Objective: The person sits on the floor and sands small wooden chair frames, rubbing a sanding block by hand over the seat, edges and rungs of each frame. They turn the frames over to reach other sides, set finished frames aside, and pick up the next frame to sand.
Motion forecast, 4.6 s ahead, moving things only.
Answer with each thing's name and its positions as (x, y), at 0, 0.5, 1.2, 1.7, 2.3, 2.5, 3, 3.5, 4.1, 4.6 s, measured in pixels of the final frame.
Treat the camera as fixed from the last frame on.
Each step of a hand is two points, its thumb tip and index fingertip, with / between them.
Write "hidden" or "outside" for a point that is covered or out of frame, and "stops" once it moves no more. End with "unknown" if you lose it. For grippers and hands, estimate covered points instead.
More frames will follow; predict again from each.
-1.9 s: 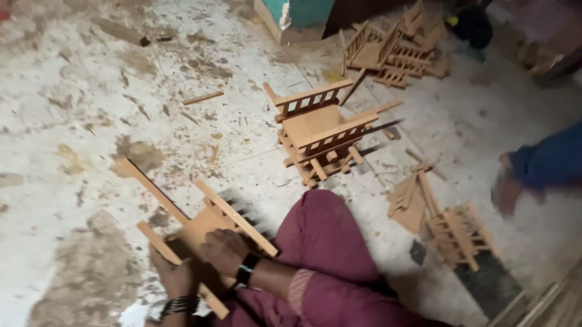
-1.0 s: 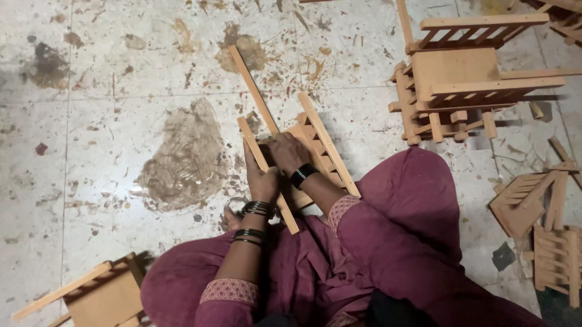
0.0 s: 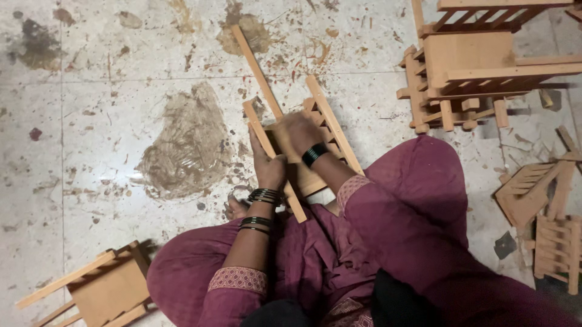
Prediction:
small folded piece of sandpaper: (284, 128) (286, 128) (278, 139) (282, 145) (297, 139) (297, 139) (293, 148) (291, 150) hidden hidden
right hand: (280, 126)/(281, 125) (290, 135)/(290, 131) (286, 171)/(281, 141) (288, 171)/(279, 150) (313, 163)/(303, 140) (301, 146)/(301, 120) (291, 139)/(296, 129) (297, 170)/(290, 147) (298, 164)/(293, 134) (284, 152)/(281, 128)

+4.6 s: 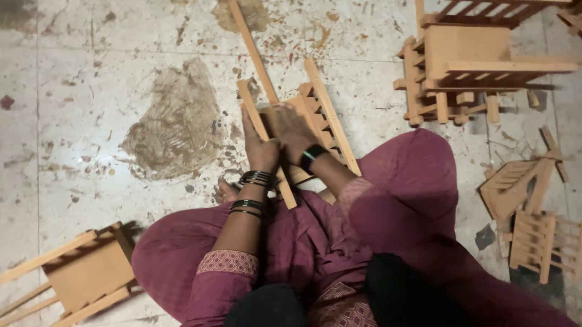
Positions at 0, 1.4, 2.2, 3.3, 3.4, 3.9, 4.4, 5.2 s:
small wooden frame with slatted sides and a long pole: (291, 132) (287, 130) (285, 125) (273, 115) (275, 116) (270, 115) (273, 116) (275, 117)
left hand: (273, 144)/(242, 107) (270, 141)/(239, 104) (267, 137)/(238, 100) (255, 133)/(214, 100) (256, 133)/(215, 100) (253, 133)/(211, 100) (255, 134)/(216, 101) (257, 131)/(217, 97)
right hand: (278, 143)/(276, 118) (288, 168)/(278, 148) (284, 160)/(276, 127) (300, 177)/(282, 149) (301, 165)/(286, 134) (285, 162)/(268, 139) (272, 152)/(257, 131) (303, 170)/(286, 153)

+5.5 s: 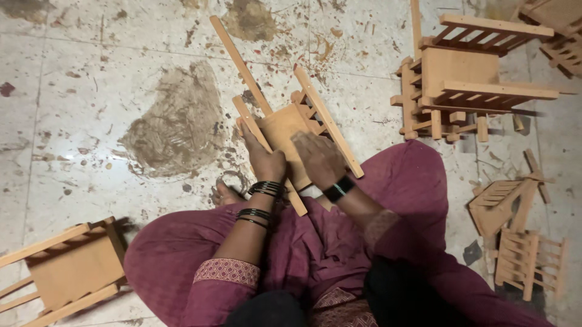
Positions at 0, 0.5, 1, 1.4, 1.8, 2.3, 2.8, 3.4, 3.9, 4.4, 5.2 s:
small wooden frame with slatted sides and a long pole: (291, 142) (290, 138) (291, 139) (291, 136) (290, 137) (287, 139) (287, 143) (286, 140) (286, 145) (299, 132) (296, 127)
small folded piece of sandpaper: hidden hidden hidden hidden (266, 118) (284, 151) (291, 149) (301, 146) (363, 86) (304, 97) (297, 107)
left hand: (275, 153)/(238, 120) (274, 149)/(240, 118) (276, 144)/(239, 116) (275, 150)/(240, 117) (275, 146)/(240, 112) (261, 140)/(242, 100) (265, 163)/(237, 118) (256, 136)/(247, 100) (256, 124)/(248, 110) (264, 115)/(258, 103) (263, 115)/(257, 104)
right hand: (304, 154)/(295, 140) (282, 131)/(284, 98) (280, 140)/(281, 103) (289, 159)/(286, 129) (281, 144)/(271, 114) (283, 171)/(281, 163) (278, 199)/(277, 196) (314, 146)/(308, 138) (362, 88)/(361, 81) (327, 100)/(312, 94) (318, 118)/(303, 111)

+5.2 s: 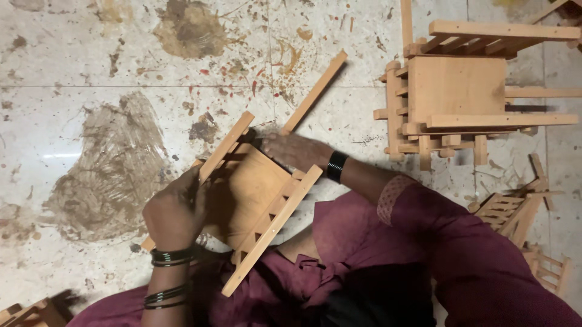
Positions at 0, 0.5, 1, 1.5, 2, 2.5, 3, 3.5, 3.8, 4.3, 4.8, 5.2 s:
small wooden frame with slatted sides and a long pole: (249, 191) (248, 193) (254, 207) (263, 206) (262, 201) (267, 190) (273, 184) (268, 184) (271, 182) (267, 177) stops
small folded piece of sandpaper: (259, 143) (340, 66) (359, 109) (265, 183) (233, 98) (224, 246) (313, 224) (333, 116) (295, 195) (240, 148) (242, 133) (240, 138)
left hand: (206, 184)/(197, 169) (211, 185)/(204, 167) (207, 206)/(199, 196) (233, 218)/(217, 191) (182, 191)/(237, 181) (178, 196)/(222, 175) (238, 214)/(229, 168) (234, 215)/(229, 170) (245, 219)/(230, 178) (249, 223)/(226, 177) (252, 224)/(229, 176) (254, 219)/(229, 174)
right hand: (285, 153)/(266, 147) (346, 69)/(337, 61) (355, 120)/(356, 105) (268, 190)/(257, 169) (272, 128)/(234, 80) (248, 264)/(229, 255) (316, 232)/(313, 229) (334, 120)/(339, 120) (301, 206)/(302, 205) (241, 167)/(237, 130) (241, 163)/(241, 130) (231, 158)/(234, 128)

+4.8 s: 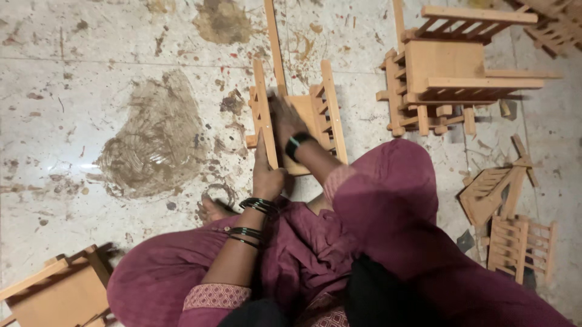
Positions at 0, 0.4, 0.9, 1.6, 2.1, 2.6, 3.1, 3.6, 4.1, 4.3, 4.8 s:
small wooden frame with slatted sides and a long pole: (295, 125) (293, 127) (295, 131) (307, 132) (307, 150) (313, 148) (310, 147) (308, 144) (310, 146) stops
small folded piece of sandpaper: (272, 94) (271, 96) (286, 155) (314, 182) (337, 204) (299, 163) (291, 161) (331, 98) (296, 198) (354, 155) (361, 119)
left hand: (281, 171)/(261, 130) (281, 169)/(261, 128) (250, 144)/(253, 141) (302, 177)/(282, 135) (297, 177)/(285, 143) (299, 193)/(286, 147) (296, 195)/(281, 148) (297, 191)/(283, 146) (291, 194)/(284, 145) (298, 195)/(285, 147) (297, 195)/(285, 147)
right hand: (270, 121)/(271, 92) (263, 113)/(266, 89) (295, 170)/(289, 152) (288, 172)/(280, 162) (341, 202)/(337, 191) (308, 174)/(298, 170) (297, 170)/(294, 164) (337, 106)/(326, 100) (317, 192)/(301, 197) (368, 161)/(352, 156) (366, 128)/(353, 122)

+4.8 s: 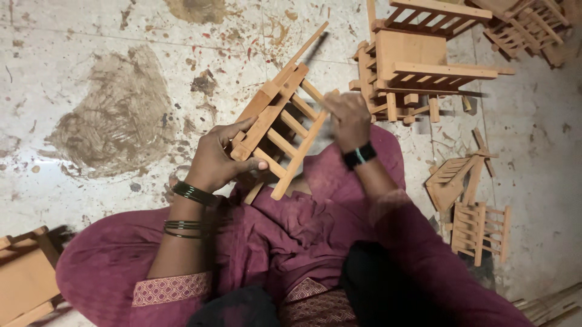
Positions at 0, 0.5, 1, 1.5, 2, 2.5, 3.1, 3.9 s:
small folded piece of sandpaper: (329, 98) (294, 161) (261, 172) (281, 126) (252, 160) (246, 147) (236, 139) (284, 140)
left hand: (264, 167)/(252, 120) (263, 167)/(250, 118) (258, 166)/(254, 117) (265, 171)/(255, 119) (268, 172)/(259, 120) (267, 166)/(259, 119) (267, 169)/(263, 132) (272, 172)/(260, 120)
right hand: (334, 108)/(322, 101) (317, 161)/(298, 160) (275, 164)/(264, 160) (295, 133)/(282, 125) (276, 163)/(261, 164) (256, 152)/(244, 142) (247, 147)/(235, 122) (287, 143)/(284, 127)

